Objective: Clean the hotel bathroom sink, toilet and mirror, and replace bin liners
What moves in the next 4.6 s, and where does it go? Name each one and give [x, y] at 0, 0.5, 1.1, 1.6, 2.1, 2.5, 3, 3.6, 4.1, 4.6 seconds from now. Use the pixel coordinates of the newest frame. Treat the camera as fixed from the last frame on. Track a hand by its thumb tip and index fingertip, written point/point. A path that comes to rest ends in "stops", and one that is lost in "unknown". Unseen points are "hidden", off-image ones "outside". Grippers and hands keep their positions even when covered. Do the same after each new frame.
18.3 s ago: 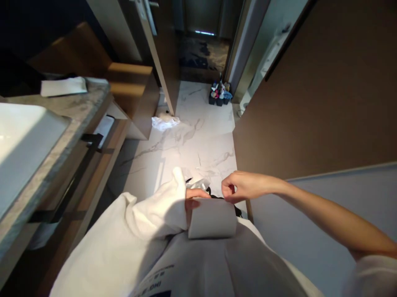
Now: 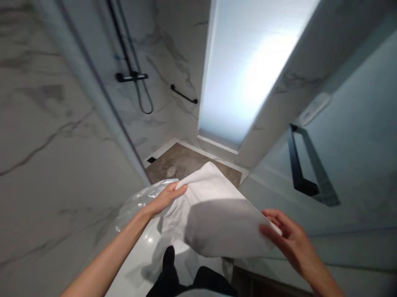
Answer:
white bath mat towel: [214, 213] [270, 147] [262, 136] [265, 120] [279, 128] [279, 146] [281, 152] [283, 156] [270, 174] [270, 174]
clear plastic bin liner: hidden hidden hidden hidden hidden hidden hidden hidden [220, 251] outside
clear plastic bin liner: hidden hidden hidden hidden hidden hidden hidden hidden [218, 220] outside
left hand: [190, 187]/[193, 190] [287, 130]/[278, 136] [271, 134]/[276, 143] [279, 114]/[278, 125] [297, 120]/[286, 123] [275, 143]/[279, 146] [268, 146]/[272, 150] [251, 161]/[250, 160] [249, 261]/[247, 256] outside
right hand: [264, 225]/[263, 220] [284, 155]/[299, 149] [290, 126]/[295, 136] [274, 145]/[275, 153] [295, 133]/[299, 144] [276, 157]/[276, 167] [267, 174]/[267, 179] [251, 180]/[254, 185] [210, 277]/[205, 267] unknown

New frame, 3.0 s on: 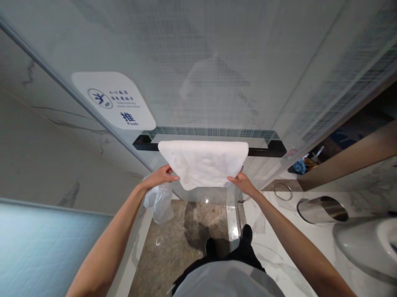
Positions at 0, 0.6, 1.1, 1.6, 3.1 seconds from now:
white bath mat towel: [203, 163] [198, 159] [228, 174] stops
clear plastic bin liner: hidden hidden [325, 214] outside [393, 133]
clear plastic bin liner: hidden hidden [310, 225] [342, 170] [393, 139]
left hand: [180, 178]/[178, 171] [204, 200]/[198, 200] [310, 189]/[303, 190] [395, 184]/[382, 181] [396, 132]/[388, 139]
right hand: [227, 178]/[226, 177] [231, 194]/[230, 190] [350, 218]/[342, 224] outside outside

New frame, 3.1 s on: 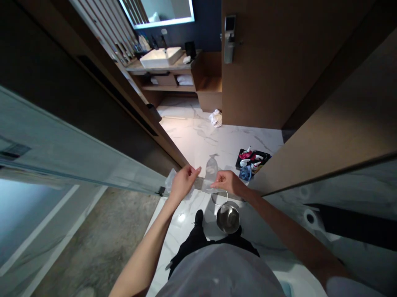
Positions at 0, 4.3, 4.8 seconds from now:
stainless steel bin: [228, 218] [214, 216] [216, 210]
clear plastic bin liner: [212, 171] [214, 229] [225, 216]
clear plastic bin liner: [170, 181] [206, 248] [183, 238]
left hand: [206, 170]/[198, 177] [205, 236]/[204, 243] [176, 230]/[175, 235]
right hand: [208, 187]/[217, 185] [223, 219]/[223, 221] [218, 214]/[216, 216]

